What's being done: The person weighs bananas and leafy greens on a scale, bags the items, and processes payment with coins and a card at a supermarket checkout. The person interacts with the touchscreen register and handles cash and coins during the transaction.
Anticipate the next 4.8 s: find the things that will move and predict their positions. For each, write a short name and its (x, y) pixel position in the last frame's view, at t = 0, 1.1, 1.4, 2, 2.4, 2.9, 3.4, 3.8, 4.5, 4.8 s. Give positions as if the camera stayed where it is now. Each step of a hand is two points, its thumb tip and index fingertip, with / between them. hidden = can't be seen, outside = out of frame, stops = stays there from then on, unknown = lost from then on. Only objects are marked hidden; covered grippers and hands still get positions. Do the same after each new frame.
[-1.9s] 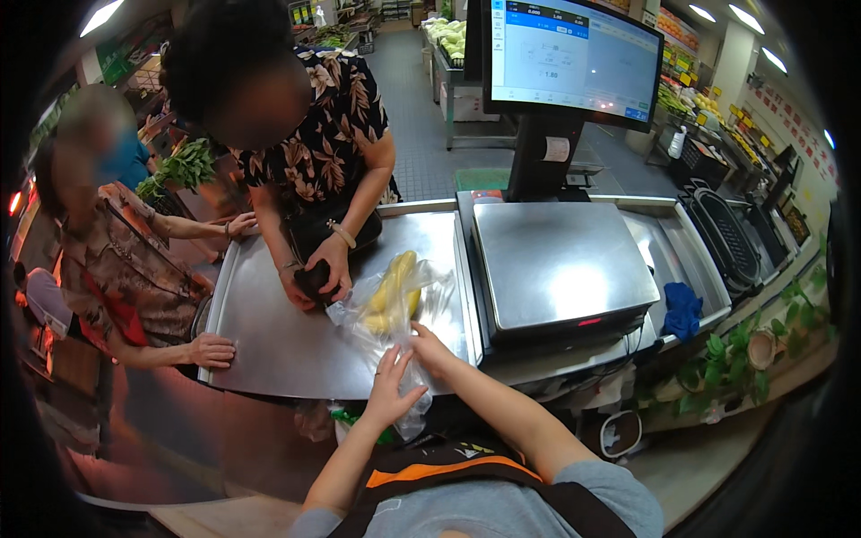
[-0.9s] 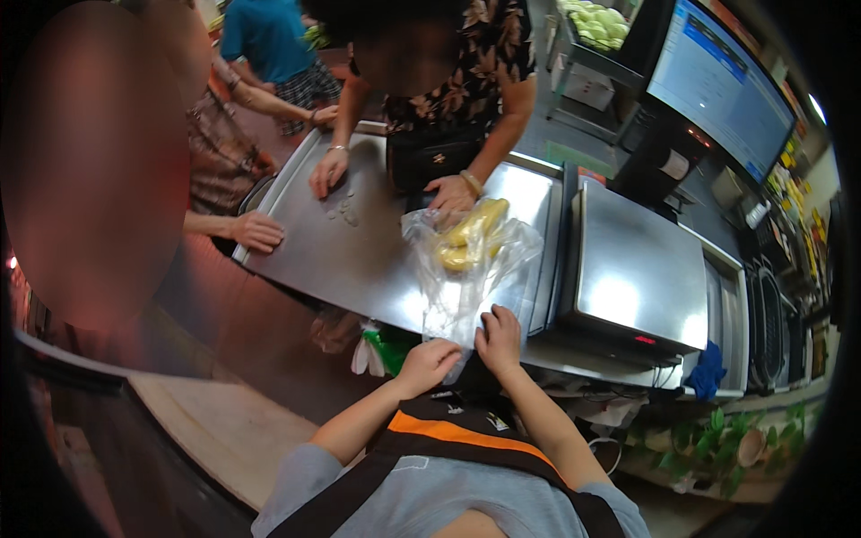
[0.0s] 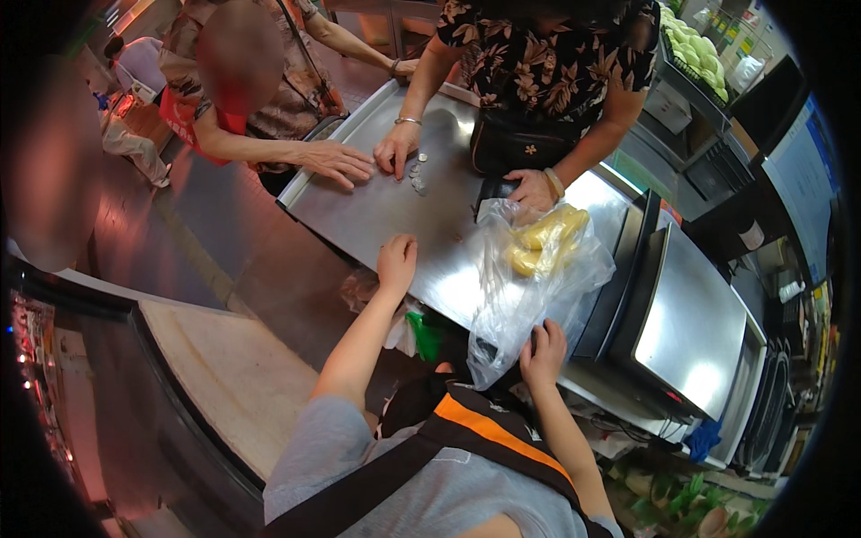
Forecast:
handful of coins: (417, 178) (417, 178) (417, 178) (417, 178) (414, 201) (410, 223) stops
left hand: (414, 244)/(412, 240) (399, 218)/(388, 198) (423, 226)/(416, 206) (395, 182)/(394, 172) (407, 217)/(415, 207) (405, 207)/(407, 197) (431, 204)/(433, 182) (400, 184)/(405, 176) (393, 193)/(395, 181) (393, 194)/(397, 183)

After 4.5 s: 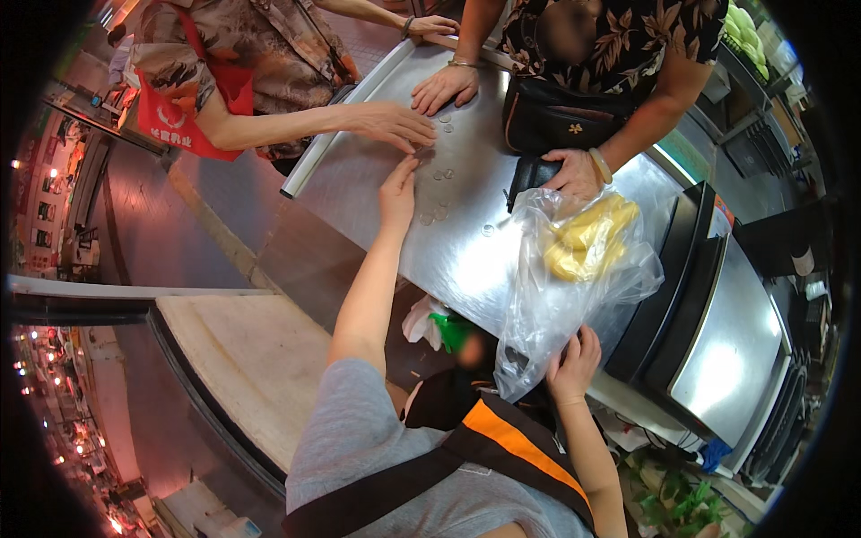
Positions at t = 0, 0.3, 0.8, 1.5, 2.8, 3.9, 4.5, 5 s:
handful of coins: (433, 214) (433, 214) (433, 214) hidden (452, 262) (460, 259) (493, 276) (499, 307)
left hand: (414, 173)/(416, 159) (415, 173)/(419, 160) (414, 215)/(415, 200) (473, 284)/(472, 256) (463, 283)/(463, 268) (464, 277)/(453, 270) (463, 276)/(453, 273) (488, 290)/(493, 289)
right hand: (560, 352)/(573, 335) (561, 352)/(573, 335) (560, 351)/(572, 334) (571, 343)/(583, 329) (485, 268)/(487, 257) (464, 258)/(469, 248) (486, 282)/(494, 265) (507, 311)/(507, 300)

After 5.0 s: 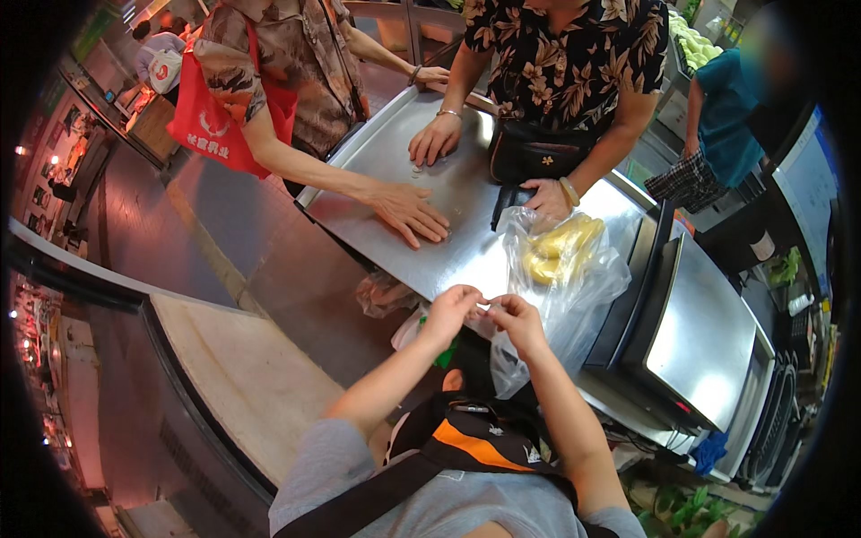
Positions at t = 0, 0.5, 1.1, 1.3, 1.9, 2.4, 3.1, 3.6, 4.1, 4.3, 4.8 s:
handful of coins: (484, 305) (529, 374) (573, 397) (588, 403) (605, 405) (486, 319) (438, 232) stops
left hand: (474, 294)/(478, 295) (520, 363)/(534, 363) (552, 383)/(583, 386) (566, 384)/(594, 390) (597, 400)/(605, 397) (483, 320)/(483, 308) (446, 266)/(431, 240) (420, 251)/(417, 238) (428, 256)/(436, 236) (428, 259)/(440, 238) (447, 261)/(452, 255)
right hand: (491, 312)/(491, 303) (532, 380)/(534, 367) (577, 399)/(581, 388) (599, 404)/(603, 395) (615, 402)/(616, 396) (597, 412)/(598, 405) (557, 408)/(557, 401) (544, 400)/(544, 393) (536, 389)/(536, 382) (540, 390)/(541, 384) (544, 393)/(544, 387)

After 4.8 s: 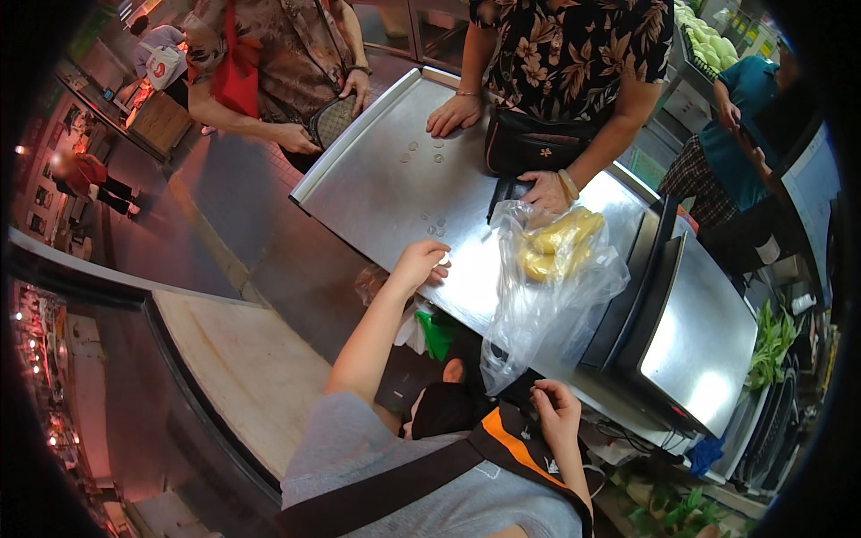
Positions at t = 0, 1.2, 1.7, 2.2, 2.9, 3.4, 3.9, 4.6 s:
handful of coins: (436, 226) (436, 226) (430, 225) (437, 229) (451, 232) (445, 226) (426, 239) (432, 248)
left hand: (442, 256)/(448, 249) (419, 211)/(419, 198) (415, 237)/(410, 225) (418, 242)/(408, 232) (429, 230)/(424, 222) (437, 233)/(436, 226) (417, 229)/(425, 224) (416, 236)/(430, 232)
right hand: (537, 393)/(537, 386) (493, 351)/(494, 342) (445, 229)/(445, 214) (454, 230)/(459, 222) (462, 233)/(461, 227) (455, 234)/(455, 227) (447, 221)/(445, 213) (439, 240)/(438, 231)

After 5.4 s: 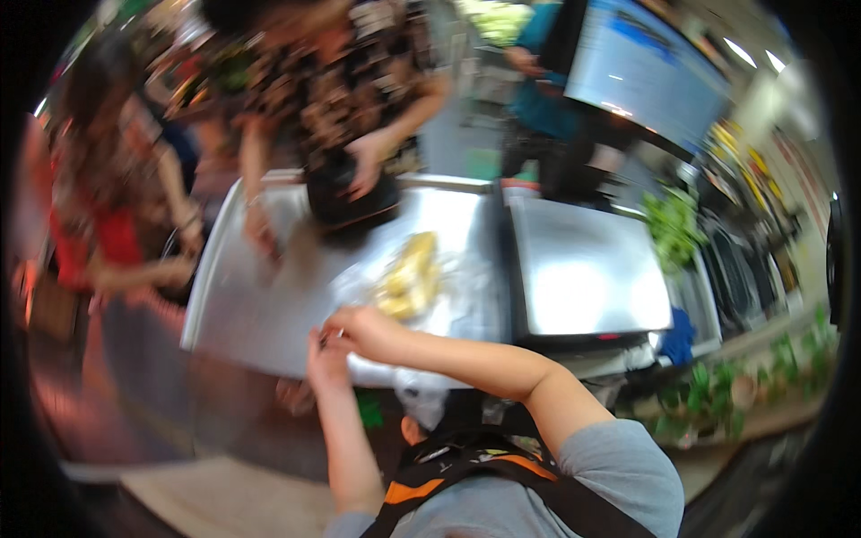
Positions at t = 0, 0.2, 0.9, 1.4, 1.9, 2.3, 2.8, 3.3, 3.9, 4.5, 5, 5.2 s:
handful of coins: (331, 336) (354, 367) (451, 390) (436, 394) (434, 402) (449, 396) (435, 384) (434, 380) (437, 373) (421, 377) (396, 390) (376, 388)
left hand: (312, 330)/(321, 327) (336, 351)/(344, 352) (433, 380)/(445, 374) (421, 385)/(427, 376) (422, 390)/(427, 383) (432, 391)/(440, 383) (422, 377)/(424, 360) (422, 370)/(423, 355) (424, 368)/(424, 347) (409, 365)/(410, 353) (381, 378)/(385, 369) (363, 367)/(366, 369)
right hand: (341, 342)/(335, 332) (529, 262)/(528, 244) (668, 169)/(687, 151) (680, 177)/(697, 164) (679, 160)/(697, 145) (664, 148)/(682, 128) (672, 161)/(692, 145) (667, 151)/(687, 135) (667, 135)/(688, 119) (681, 155)/(704, 144) (687, 166)/(707, 155) (680, 184)/(694, 169)

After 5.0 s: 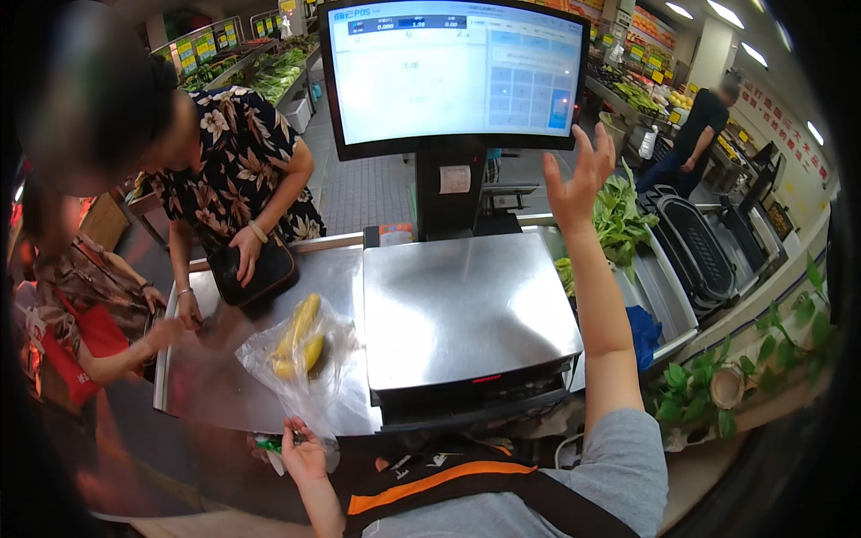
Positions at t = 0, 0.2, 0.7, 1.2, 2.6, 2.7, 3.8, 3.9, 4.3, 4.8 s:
handful of coins: (297, 436) (279, 434) (263, 442) (259, 447) (514, 466) (514, 466) hidden hidden hidden hidden
black cash drawer: (482, 405) (482, 405) (482, 405) (482, 405) (482, 405) (482, 405) (479, 426) (475, 410) (473, 391) (470, 393)
left hand: (282, 426)/(285, 419) (266, 417)/(269, 419) (250, 430)/(254, 426) (253, 436)/(259, 428) (516, 457)/(521, 458) (516, 456)/(521, 457) (497, 459)/(528, 434) (496, 426)/(528, 409) (502, 419)/(530, 404) (389, 476)/(387, 472)
right hand: (547, 155)/(574, 130) (523, 186)/(537, 159) (247, 395)/(239, 381) (254, 443)/(253, 441) (531, 469)/(533, 459) (529, 469)/(532, 459) (583, 343)/(585, 329) (572, 321)/(573, 308) (554, 264)/(552, 249) (558, 148)/(558, 132)

